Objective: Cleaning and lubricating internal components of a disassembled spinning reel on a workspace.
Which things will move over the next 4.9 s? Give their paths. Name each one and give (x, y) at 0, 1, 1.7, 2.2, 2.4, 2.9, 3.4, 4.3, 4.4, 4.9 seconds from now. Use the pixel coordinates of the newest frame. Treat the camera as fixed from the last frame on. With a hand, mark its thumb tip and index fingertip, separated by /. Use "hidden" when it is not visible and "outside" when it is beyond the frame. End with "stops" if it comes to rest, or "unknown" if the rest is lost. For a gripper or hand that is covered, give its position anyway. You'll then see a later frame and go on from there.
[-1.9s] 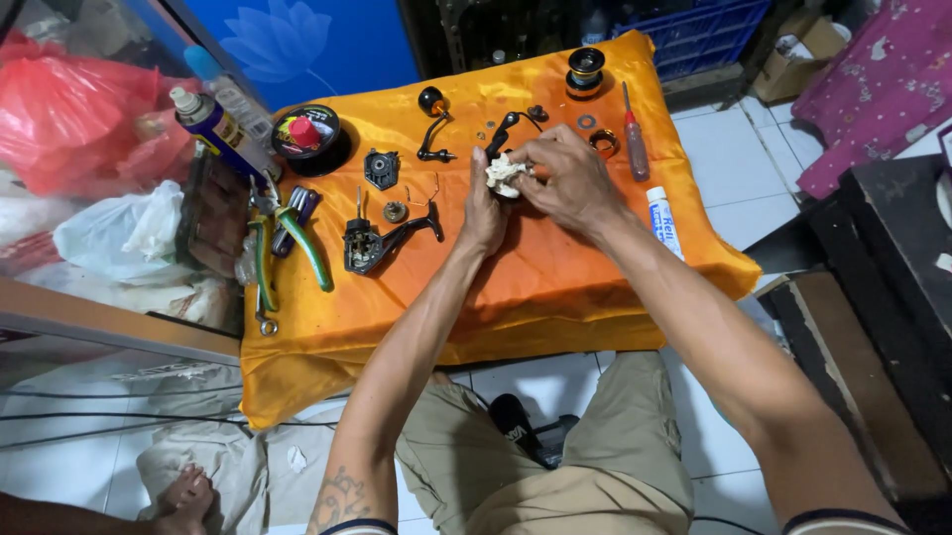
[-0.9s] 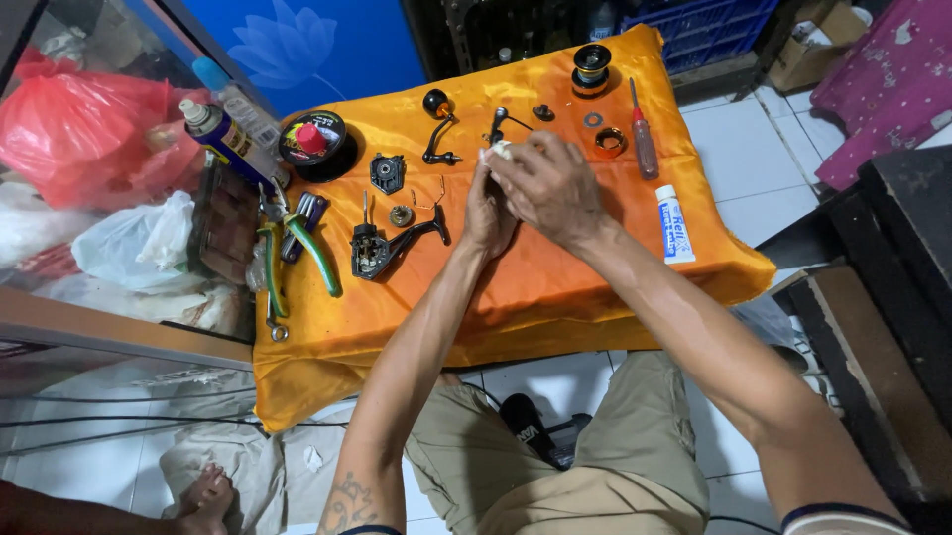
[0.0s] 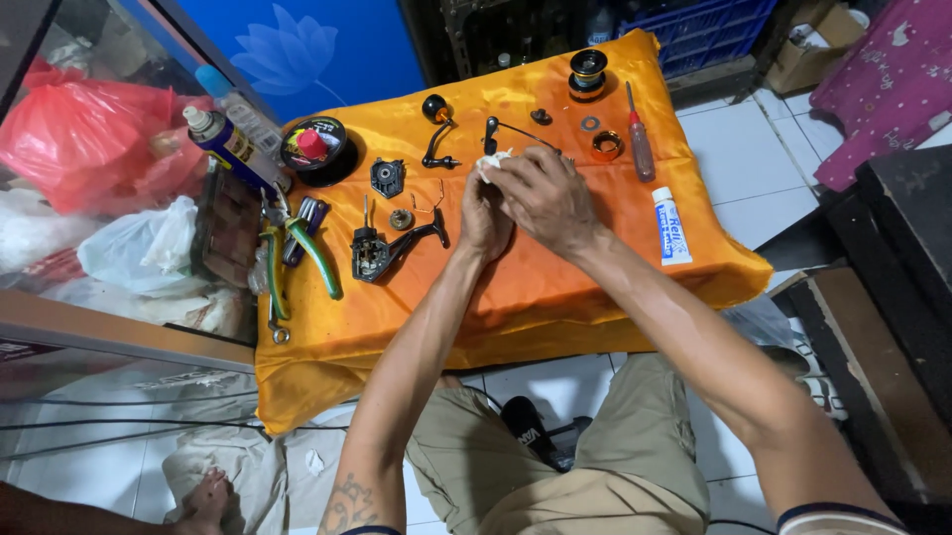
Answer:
black reel rotor with bail wire: (494, 175) (510, 176) (502, 194) (505, 197) (503, 197) (493, 192) (507, 199) (507, 198) (528, 231) (513, 210)
crumpled white tissue: (492, 162) (565, 145) (539, 149) (521, 146) (551, 160) (536, 192) (566, 196) (563, 192) (588, 164) (575, 206)
left hand: (484, 164)/(507, 164) (474, 161)/(492, 161) (478, 164)/(512, 164) (479, 161)/(515, 164) (474, 169)/(508, 168) (461, 170)/(487, 163) (475, 173)/(506, 169) (482, 163)/(506, 163) (518, 192)/(545, 196) (485, 177)/(523, 180)
right hand: (503, 187)/(487, 168) (570, 152)/(556, 130) (542, 154)/(536, 152) (539, 161)/(528, 154) (556, 170)/(553, 156) (537, 201)/(542, 194) (573, 206)/(579, 199) (565, 185)/(564, 190) (581, 162)/(582, 168) (578, 201)/(569, 210)

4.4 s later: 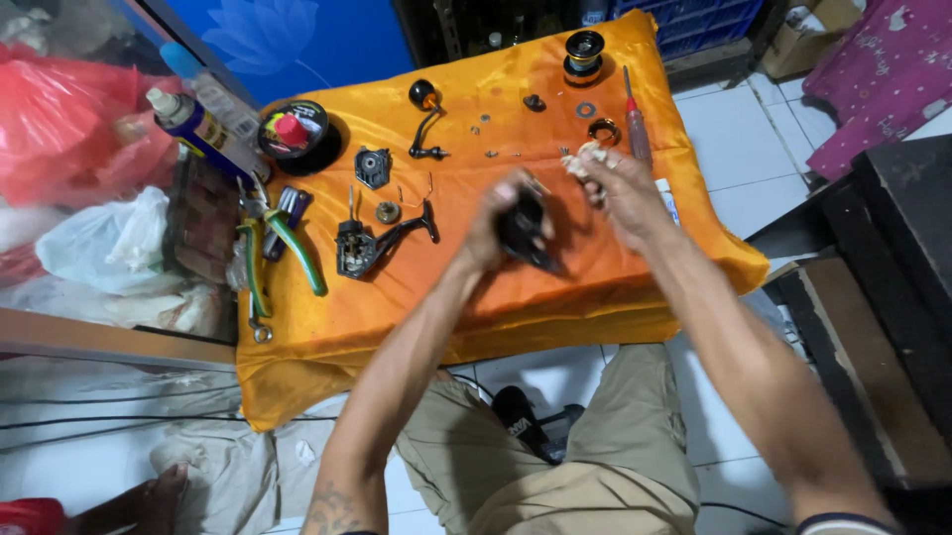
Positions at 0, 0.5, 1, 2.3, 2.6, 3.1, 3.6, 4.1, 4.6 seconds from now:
black reel rotor with bail wire: (521, 229) (506, 206) (529, 227) (526, 323) (535, 344) (542, 356) (516, 321) (546, 378) (536, 324)
crumpled white tissue: (585, 159) (571, 204) (598, 225) (594, 329) (602, 310) (571, 318) (595, 329) (602, 323) (622, 313)
left hand: (511, 188)/(539, 191) (476, 171)/(515, 174) (509, 180)/(536, 190) (486, 334)/(514, 298) (484, 337)/(530, 313) (516, 313)/(549, 308) (458, 300)/(512, 287) (535, 326)/(557, 346) (479, 299)/(525, 284)
right hand: (577, 157)/(578, 163) (574, 198)/(565, 208) (594, 220)/(586, 239) (590, 316)/(580, 348) (608, 309)/(595, 336) (572, 330)/(568, 331) (608, 330)/(563, 328) (598, 334)/(587, 371) (619, 313)/(585, 325)

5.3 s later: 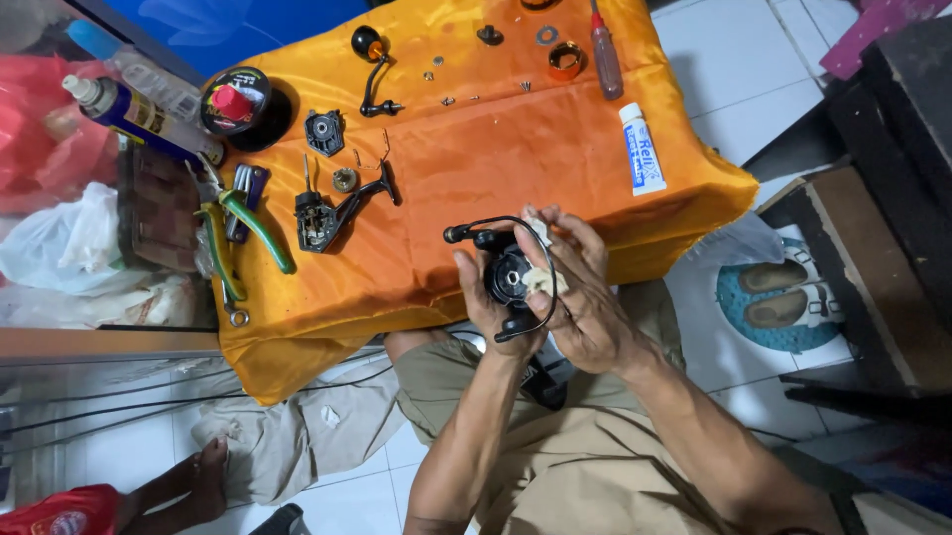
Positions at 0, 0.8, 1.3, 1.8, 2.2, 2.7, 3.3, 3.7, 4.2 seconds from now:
black reel rotor with bail wire: (512, 278) (483, 280) (506, 281) (493, 284) (508, 292) (504, 292) (491, 278) (485, 264) (508, 269)
crumpled white tissue: (543, 279) (576, 297) (538, 259) (510, 265) (503, 262) (529, 278) (539, 288) (511, 292) (554, 276)
left hand: (455, 250)/(510, 212) (440, 238)/(472, 229) (479, 236)/(505, 228) (450, 242)/(484, 233) (488, 244)/(530, 204) (476, 251)/(521, 220) (469, 231)/(500, 218) (430, 242)/(484, 211) (441, 282)/(470, 188)
right hand: (529, 292)/(514, 229) (587, 316)/(593, 247) (538, 268)/(523, 240) (520, 269)/(511, 252) (530, 267)/(503, 256) (548, 293)/(538, 274) (550, 296)/(540, 263) (534, 300)/(513, 282) (552, 273)/(539, 242)

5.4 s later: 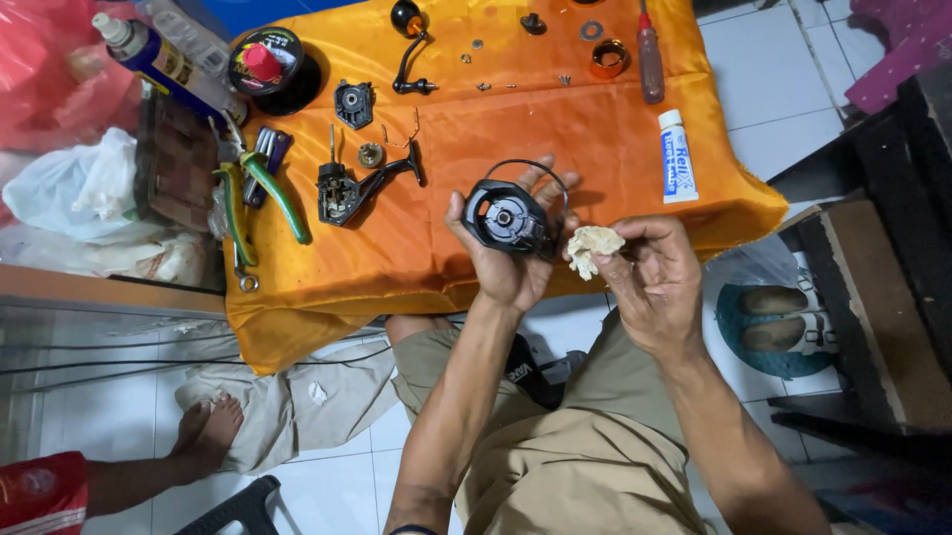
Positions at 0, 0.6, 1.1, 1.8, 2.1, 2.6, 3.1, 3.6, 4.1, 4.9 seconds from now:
black reel rotor with bail wire: (504, 217) (508, 236) (521, 253) (526, 250) (512, 243) (495, 230) (507, 250) (497, 246) (504, 250) (546, 260)
crumpled white tissue: (592, 248) (518, 256) (552, 250) (559, 237) (534, 250) (613, 223) (557, 236) (550, 260) (533, 247) (552, 242)
left hand: (453, 193)/(548, 156) (462, 224)/(511, 163) (510, 278)/(473, 170) (529, 288)/(481, 166) (470, 255)/(481, 148) (429, 216)/(500, 141) (453, 249)/(488, 157) (433, 246)/(493, 154) (454, 237)/(502, 160) (551, 311)/(512, 175)
right hand: (599, 254)/(617, 226) (533, 260)/(510, 258) (554, 253)/(543, 246) (546, 251)/(553, 259) (532, 255)/(531, 251) (620, 228)/(634, 208) (560, 266)/(562, 251) (548, 280)/(558, 269) (551, 272)/(527, 262) (573, 258)/(574, 255)

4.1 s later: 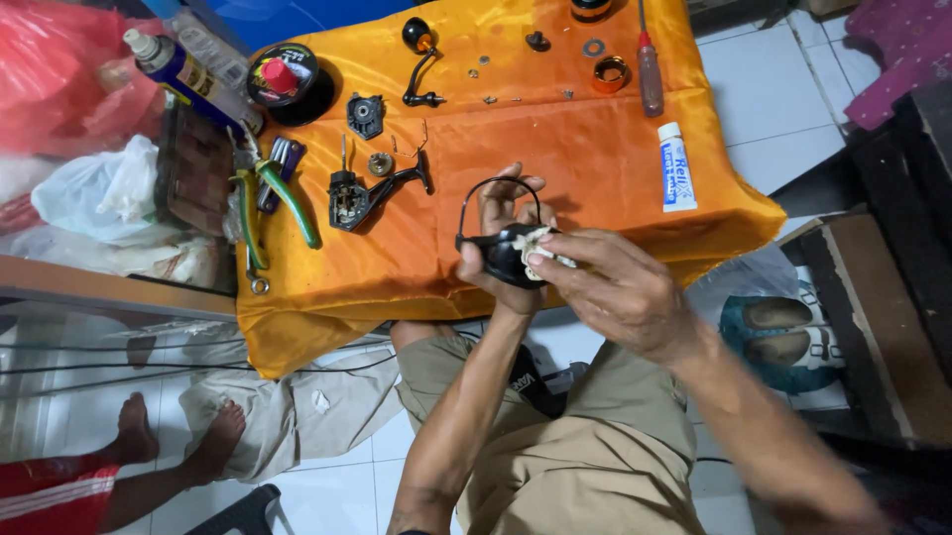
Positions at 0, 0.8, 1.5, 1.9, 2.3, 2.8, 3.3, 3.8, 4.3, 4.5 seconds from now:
black reel rotor with bail wire: (510, 256) (551, 265) (492, 228) (504, 236) (556, 245) (522, 206) (495, 195) (527, 214) (533, 217) (535, 225)
crumpled white tissue: (538, 251) (557, 248) (569, 246) (511, 236) (567, 235) (622, 234) (583, 239) (585, 230) (557, 244) (558, 235)
left hand: (462, 242)/(509, 169) (556, 313)/(519, 182) (436, 213)/(495, 156) (464, 225)/(505, 161) (539, 245)/(517, 158) (466, 175)/(534, 134) (442, 169)/(525, 135) (474, 183)/(535, 144) (529, 255)/(522, 148) (528, 261)/(517, 151)
right hand: (556, 275)/(532, 265) (577, 265)/(578, 262) (582, 263)/(586, 238) (527, 254)/(498, 242) (575, 254)/(565, 248) (630, 250)/(651, 206) (593, 243)/(584, 218) (591, 242)/(596, 213) (554, 245)/(533, 202) (562, 233)/(538, 205)

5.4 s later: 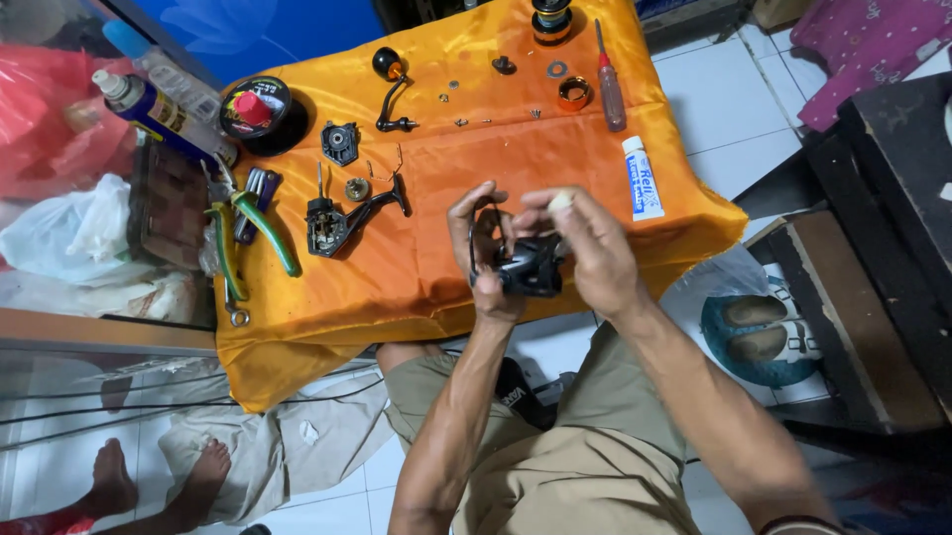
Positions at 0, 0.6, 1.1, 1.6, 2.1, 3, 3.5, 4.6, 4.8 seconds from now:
black reel rotor with bail wire: (528, 263) (518, 271) (493, 258) (498, 242) (510, 229) (550, 229) (515, 264) (515, 272) (490, 249)
crumpled white tissue: (561, 204) (552, 220) (522, 260) (563, 254) (549, 253) hidden hidden (498, 256) (577, 233)
left hand: (489, 278)/(486, 187) (451, 288)/(473, 191) (432, 238)/(499, 178) (431, 224)/(517, 197) (445, 209)/(521, 205) (553, 327)/(493, 205) (570, 341)/(502, 198) (575, 334)/(496, 201) (495, 241)/(471, 184)
right hand: (562, 204)/(525, 194) (552, 214)/(517, 198) (524, 260)/(506, 211) (568, 256)/(551, 222) (530, 259)/(532, 209) (582, 199)/(546, 183) (548, 233)/(515, 228) (521, 255)/(513, 249) (561, 232)/(568, 216)

